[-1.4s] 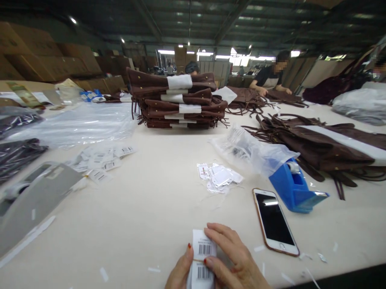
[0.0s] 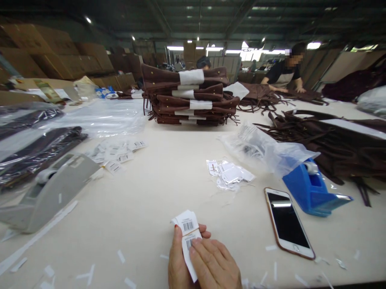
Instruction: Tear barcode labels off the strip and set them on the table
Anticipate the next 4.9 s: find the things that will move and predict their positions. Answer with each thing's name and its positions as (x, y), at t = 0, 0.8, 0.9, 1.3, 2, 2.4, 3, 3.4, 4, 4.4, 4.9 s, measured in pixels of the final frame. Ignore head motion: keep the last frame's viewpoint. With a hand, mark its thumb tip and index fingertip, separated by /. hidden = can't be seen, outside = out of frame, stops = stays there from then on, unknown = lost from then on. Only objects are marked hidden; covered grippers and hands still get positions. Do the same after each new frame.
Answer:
rubber-banded bundle of barcode labels: (191, 239) (189, 242) (190, 241) (189, 248) (189, 243) (189, 237) (189, 236) (190, 237) (194, 240) (186, 235) (170, 230)
left hand: (182, 225)/(200, 230) (179, 225)/(200, 230) (179, 226)/(200, 229) (180, 225)/(200, 227) (178, 225)/(198, 221) (179, 232)/(189, 221) (182, 231)/(196, 226) (183, 228)/(199, 226) (185, 228)/(200, 226) (178, 227)/(188, 222) (157, 218)/(171, 211)
right hand: (200, 261)/(192, 253) (200, 265)/(193, 262) (200, 265)/(193, 261) (215, 243)/(205, 232) (199, 261)/(194, 244) (194, 269)/(196, 238) (204, 260)/(191, 244) (209, 262)/(194, 246) (214, 264)/(199, 252) (204, 265)/(192, 258) (223, 273)/(209, 260)

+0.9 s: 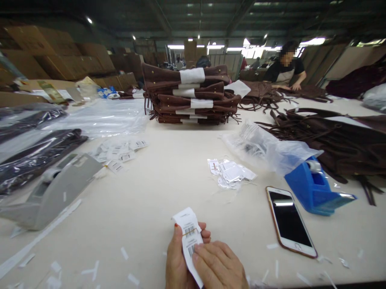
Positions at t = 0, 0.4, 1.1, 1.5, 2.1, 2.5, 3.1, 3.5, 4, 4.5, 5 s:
rubber-banded bundle of barcode labels: (191, 239) (190, 246) (190, 242) (190, 236) (190, 235) (191, 235) (195, 238) (187, 234) (171, 229) (190, 241) (195, 250)
white barcode label strip: hidden hidden hidden hidden hidden hidden hidden hidden (204, 254) (227, 217) (232, 220)
left hand: (180, 225)/(201, 228) (181, 224)/(201, 226) (179, 224)/(198, 220) (180, 231)/(190, 220) (183, 229)/(197, 225) (184, 227)/(200, 224) (186, 227)/(201, 224) (179, 226)/(189, 221) (158, 217)/(172, 211) (178, 222)/(200, 223) (185, 229)/(200, 228)
right hand: (201, 263)/(194, 259) (216, 241)/(205, 231) (201, 259)/(195, 242) (195, 266)/(197, 236) (205, 258)/(192, 242) (210, 260)/(195, 245) (215, 262)/(200, 250) (204, 263)/(193, 256) (224, 271)/(210, 258) (228, 238)/(223, 218) (216, 246)/(208, 236)

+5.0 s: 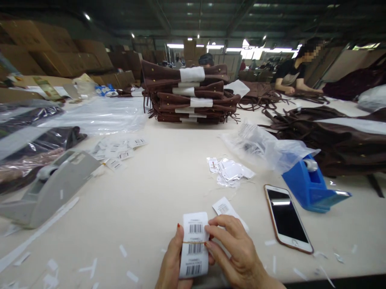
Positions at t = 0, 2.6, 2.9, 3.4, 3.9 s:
rubber-banded bundle of barcode labels: (195, 245) hidden (215, 264) (212, 267) (209, 267)
right hand: (216, 242)/(208, 231) (300, 275)/(297, 261) (241, 263)/(230, 238) (225, 265)/(218, 243) (222, 261)/(216, 244)

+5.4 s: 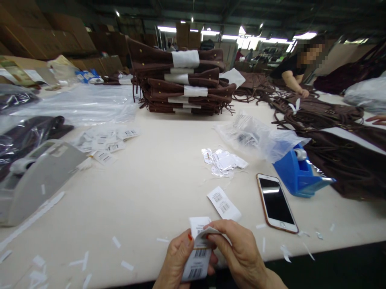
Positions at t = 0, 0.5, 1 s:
rubber-banded bundle of barcode labels: (198, 252) (201, 256) (185, 265)
white barcode label strip: (208, 238) (211, 230) (204, 193)
left hand: (194, 233)/(210, 233) (195, 236)/(214, 241) (180, 277)/(196, 257)
right hand: (214, 236)/(207, 235) (219, 215)/(219, 221) (215, 182)/(215, 183)

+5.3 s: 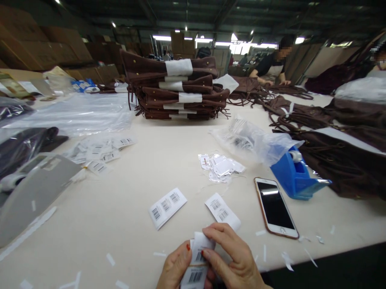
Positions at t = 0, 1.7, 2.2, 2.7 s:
right hand: (211, 252)/(204, 234) (211, 255)/(208, 239) (211, 253)/(208, 239) (210, 252)/(210, 241)

